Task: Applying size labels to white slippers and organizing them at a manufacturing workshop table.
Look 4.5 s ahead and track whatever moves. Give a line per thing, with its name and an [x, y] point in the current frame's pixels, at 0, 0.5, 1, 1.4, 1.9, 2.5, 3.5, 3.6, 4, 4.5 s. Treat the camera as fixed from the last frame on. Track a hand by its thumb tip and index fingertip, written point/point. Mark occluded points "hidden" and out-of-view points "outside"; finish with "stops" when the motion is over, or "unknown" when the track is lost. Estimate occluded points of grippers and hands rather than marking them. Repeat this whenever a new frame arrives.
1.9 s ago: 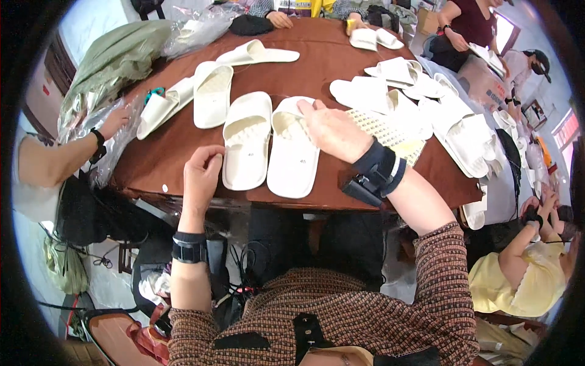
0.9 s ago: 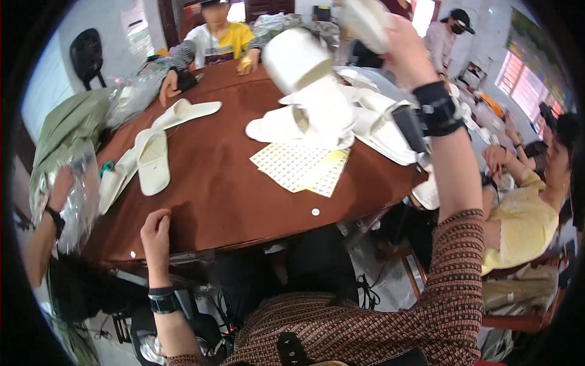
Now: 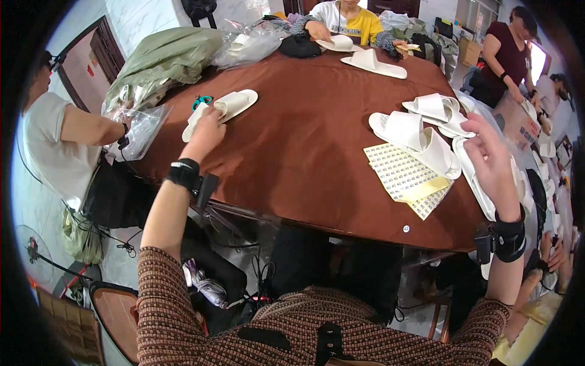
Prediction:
white slipper: [197, 122] [210, 118] [255, 144] [267, 158] [250, 193] [281, 214] [321, 167] [321, 167] [321, 167] [340, 175]
white slipper: [235, 102] [240, 105] [317, 158] [332, 193] [326, 192] [323, 193] [291, 128] [291, 128] [277, 138] [297, 159]
left hand: [222, 124]/[221, 114] [207, 125]/[209, 119] [242, 176]/[250, 169] [261, 190]/[267, 187] [249, 188]/[249, 174] [298, 198]/[303, 193] [284, 127]/[292, 127] [282, 129]/[289, 128] [276, 172]/[269, 150] [308, 202]/[298, 175]
right hand: [471, 145]/[467, 127] [446, 156]/[439, 142] [409, 177]/[399, 157] [372, 213]/[369, 184] [363, 219]/[368, 192] [355, 221]/[356, 190] [359, 210]/[362, 172] [360, 210]/[361, 173] [346, 213]/[344, 181] [338, 201]/[338, 170]

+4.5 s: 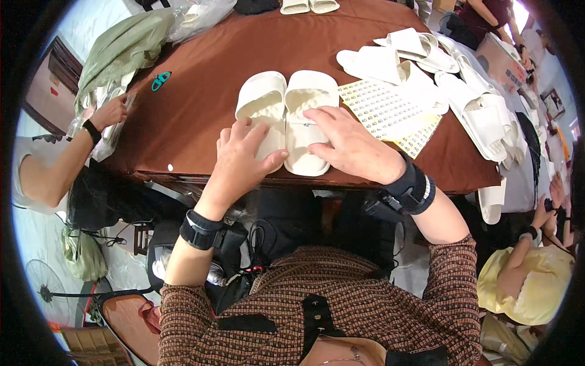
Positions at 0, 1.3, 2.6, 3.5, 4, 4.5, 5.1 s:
left hand: [281, 156]/[266, 128] [309, 171]/[310, 148] stops
right hand: [313, 148]/[307, 114] [320, 118]/[313, 107] stops

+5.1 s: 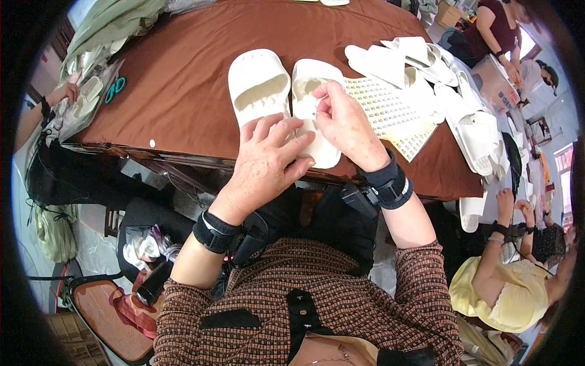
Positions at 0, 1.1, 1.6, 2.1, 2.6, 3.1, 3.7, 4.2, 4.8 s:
small round size 42 sticker: [316, 113] [316, 113] [320, 119] [323, 124] [326, 129] [326, 128] [330, 125] [327, 128] [327, 132]
left hand: [305, 161]/[310, 136] [306, 161]/[309, 136] [305, 161]/[310, 136] [307, 161]/[311, 136] [304, 160]/[310, 136] [304, 162]/[309, 136] [282, 144]/[281, 123] [249, 142]/[254, 128] [305, 153]/[323, 135]
right hand: [321, 111]/[320, 95] [323, 106]/[320, 92] [320, 107]/[317, 93] [321, 109]/[317, 97] [331, 125]/[325, 112] [332, 124]/[327, 109] [338, 125]/[329, 105] [339, 127]/[328, 106] [340, 121]/[330, 109]

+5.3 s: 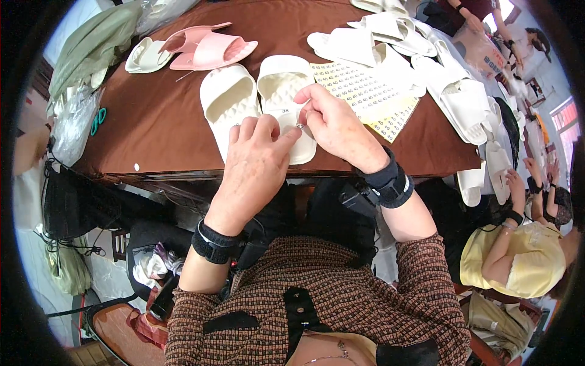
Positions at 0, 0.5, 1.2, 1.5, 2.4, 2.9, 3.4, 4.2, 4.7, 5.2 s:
left hand: [279, 149]/[296, 132] [279, 149]/[296, 131] [283, 150]/[292, 139] [270, 152]/[278, 140] [273, 118]/[279, 111] [275, 124]/[279, 116] [274, 121]/[277, 116] [276, 121]/[277, 119] [271, 121]/[275, 118] [276, 125]/[280, 117]
right hand: [311, 110]/[301, 99] [312, 134]/[303, 124] [319, 135]/[310, 122] [326, 139]/[312, 130] [310, 76]/[300, 62] [311, 88]/[300, 70] stops

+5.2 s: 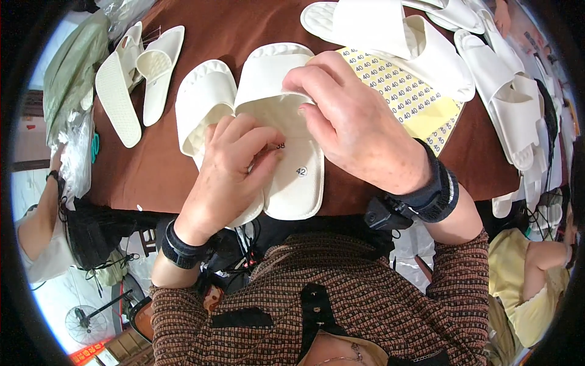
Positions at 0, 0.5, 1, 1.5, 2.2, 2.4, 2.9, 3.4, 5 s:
white slipper: [283, 130] [284, 133] [281, 136] [280, 144] [280, 144] [283, 134] [291, 124] [295, 58] [263, 149]
white slipper: [209, 132] [209, 132] [209, 132] [209, 132] [221, 137] [222, 137] [232, 123] [199, 107] [202, 177]
left hand: [272, 156]/[276, 143] [272, 145]/[274, 141] [235, 160]/[235, 149] [221, 170]/[219, 153] [222, 169]/[219, 153] [201, 165]/[196, 144] [204, 125]/[194, 86] [170, 131]/[150, 107] [221, 195]/[186, 178]
right hand: [313, 106]/[295, 86] [312, 101]/[297, 84] [308, 94]/[296, 76] [291, 135]/[276, 131] [304, 123]/[287, 117] [295, 89]/[278, 65] [290, 96]/[286, 54] [332, 40]/outside [290, 162]/[283, 100]

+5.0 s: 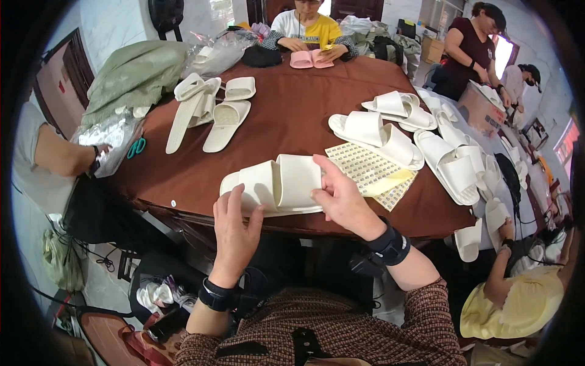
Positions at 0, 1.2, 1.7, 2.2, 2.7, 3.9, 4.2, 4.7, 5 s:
white slipper: [297, 184] [455, 128] stops
white slipper: [184, 122] [184, 122] [191, 115] [195, 108] [210, 98] [241, 193] [251, 194] [254, 193] [256, 194]
white slipper: [226, 124] [226, 124] [226, 124] [226, 124] [255, 140] [297, 196] stops
left hand: [257, 209]/[240, 186] [227, 180]/[220, 157] [208, 146]/[187, 133] [182, 120]/[192, 122] [173, 108]/[213, 109] [228, 217]/[245, 208] [241, 221]/[253, 221] [240, 220]/[246, 227] [238, 228]/[229, 219]
right hand: [311, 194]/[314, 159] [469, 140]/[468, 131] [436, 158]/[429, 147] [430, 171]/[421, 160] [415, 179]/[404, 171] [327, 209]/[328, 178] [330, 208]/[330, 178] [330, 208]/[331, 182] [330, 209]/[329, 183]

